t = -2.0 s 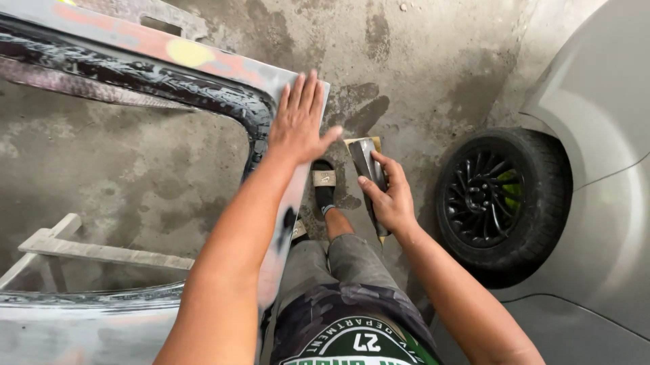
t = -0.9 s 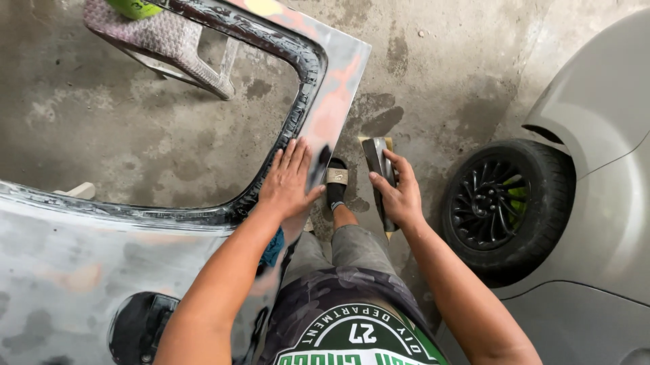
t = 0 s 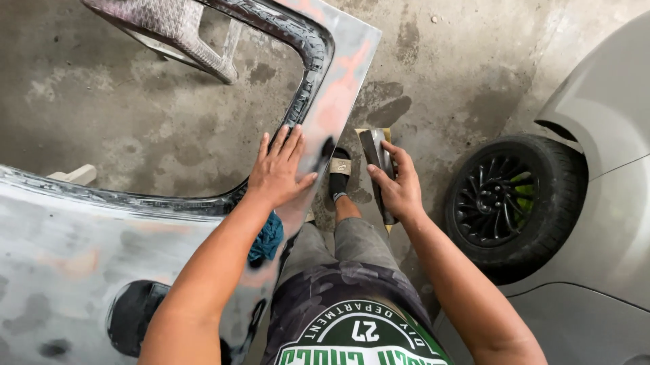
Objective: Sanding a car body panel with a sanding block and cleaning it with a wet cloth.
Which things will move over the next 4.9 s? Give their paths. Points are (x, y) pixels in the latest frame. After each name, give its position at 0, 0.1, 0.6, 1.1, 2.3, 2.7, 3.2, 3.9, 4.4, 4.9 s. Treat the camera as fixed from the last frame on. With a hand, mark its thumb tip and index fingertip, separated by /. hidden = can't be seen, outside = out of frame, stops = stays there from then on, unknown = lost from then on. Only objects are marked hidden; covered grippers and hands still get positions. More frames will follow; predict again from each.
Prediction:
gray sanding block with sandpaper: (380, 174) (377, 177) (394, 171) (322, 188) (307, 157) (291, 160) (312, 144) (293, 156) (239, 170) (285, 178)
blue cloth: (266, 239) (266, 239) (266, 239) (266, 239) (266, 239) (266, 239) (266, 239) (285, 217) (306, 133) (349, 92)
left hand: (314, 175)/(302, 133) (318, 167)/(306, 126) (334, 135)/(322, 91) (298, 209)/(286, 178) (313, 168)/(320, 138) (304, 176)/(304, 142) (318, 153)/(337, 130) (302, 165)/(317, 139) (249, 170)/(233, 141) (294, 185)/(299, 160)
right hand: (371, 169)/(384, 144) (369, 171)/(382, 146) (384, 164)/(399, 140) (308, 176)/(326, 151) (333, 167)/(343, 123) (319, 175)/(314, 140) (337, 160)/(346, 119) (291, 230)/(275, 217) (303, 143)/(303, 114) (341, 102)/(344, 85)

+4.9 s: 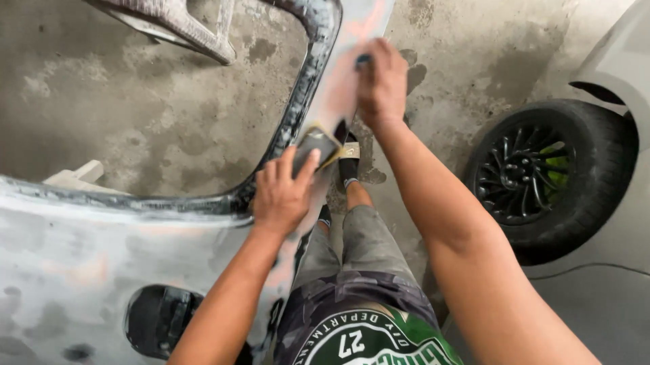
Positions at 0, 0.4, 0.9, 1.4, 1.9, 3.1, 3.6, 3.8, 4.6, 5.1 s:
gray sanding block with sandpaper: (298, 170) (334, 74) (326, 108) (312, 140) (319, 125) (343, 84) (344, 63) (327, 118) (310, 142) (324, 97)
blue cloth: (365, 63) (353, 129) (362, 134) (361, 137) (355, 144) (357, 154) (357, 154) (356, 153) stops
left hand: (308, 177)/(312, 149) (349, 83)/(361, 46) (341, 111)/(353, 78) (328, 143)/(341, 113) (336, 130)/(347, 98) (359, 96)/(373, 62) (359, 76)/(375, 41) (343, 120)/(357, 89) (323, 145)/(336, 114) (342, 98)/(357, 63)
right hand: (355, 76)/(358, 55) (357, 113)/(360, 106) (345, 135)/(356, 112) (341, 141)/(359, 109) (341, 144)/(348, 129) (340, 155)/(349, 148) stops

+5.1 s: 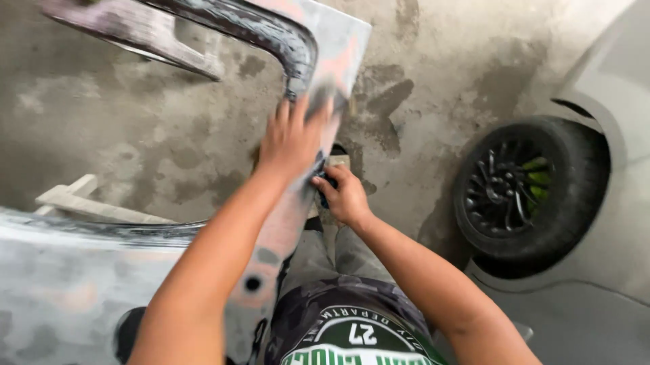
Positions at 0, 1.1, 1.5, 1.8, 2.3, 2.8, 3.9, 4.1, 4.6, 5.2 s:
gray sanding block with sandpaper: (300, 130) (324, 90) (292, 173) (328, 78) (306, 131) (286, 173) (325, 85) (296, 171) (331, 82) (334, 63)
left hand: (317, 130)/(329, 99) (339, 95)/(351, 63) (310, 172)/(319, 146) (342, 92)/(353, 58) (321, 131)/(335, 101) (304, 176)/(312, 149) (341, 92)/(354, 60) (312, 167)/(326, 140) (347, 88)/(359, 55) (350, 76)/(364, 43)

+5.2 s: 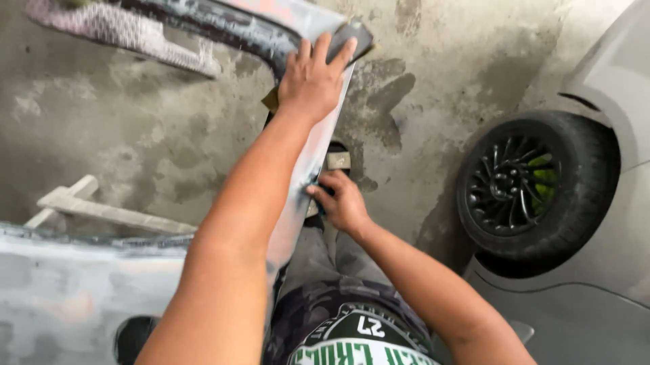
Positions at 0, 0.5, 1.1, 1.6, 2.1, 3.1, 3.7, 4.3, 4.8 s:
gray sanding block with sandpaper: (322, 68) (310, 100) (297, 158) (296, 148) (322, 48) (266, 206) (205, 318) (216, 332) (309, 212)
blue cloth: (319, 190) (317, 182) (321, 185) (317, 183) (317, 183) (330, 67) (241, 283) (273, 227) (337, 172)
left hand: (339, 81)/(353, 46) (327, 108)/(341, 77) (312, 160)/(324, 135) (314, 151)/(326, 121) (340, 63)/(351, 27) (275, 209)/(282, 178) (221, 314)/(200, 302) (229, 325)/(204, 312) (310, 203)/(291, 178)
right hand: (309, 193)/(317, 186) (310, 188)/(316, 182) (310, 190)/(314, 181) (309, 189)/(316, 183) (307, 188)/(315, 184) (323, 71)/(337, 41) (260, 296)/(235, 288) (271, 225)/(267, 213) (340, 159)/(330, 152)

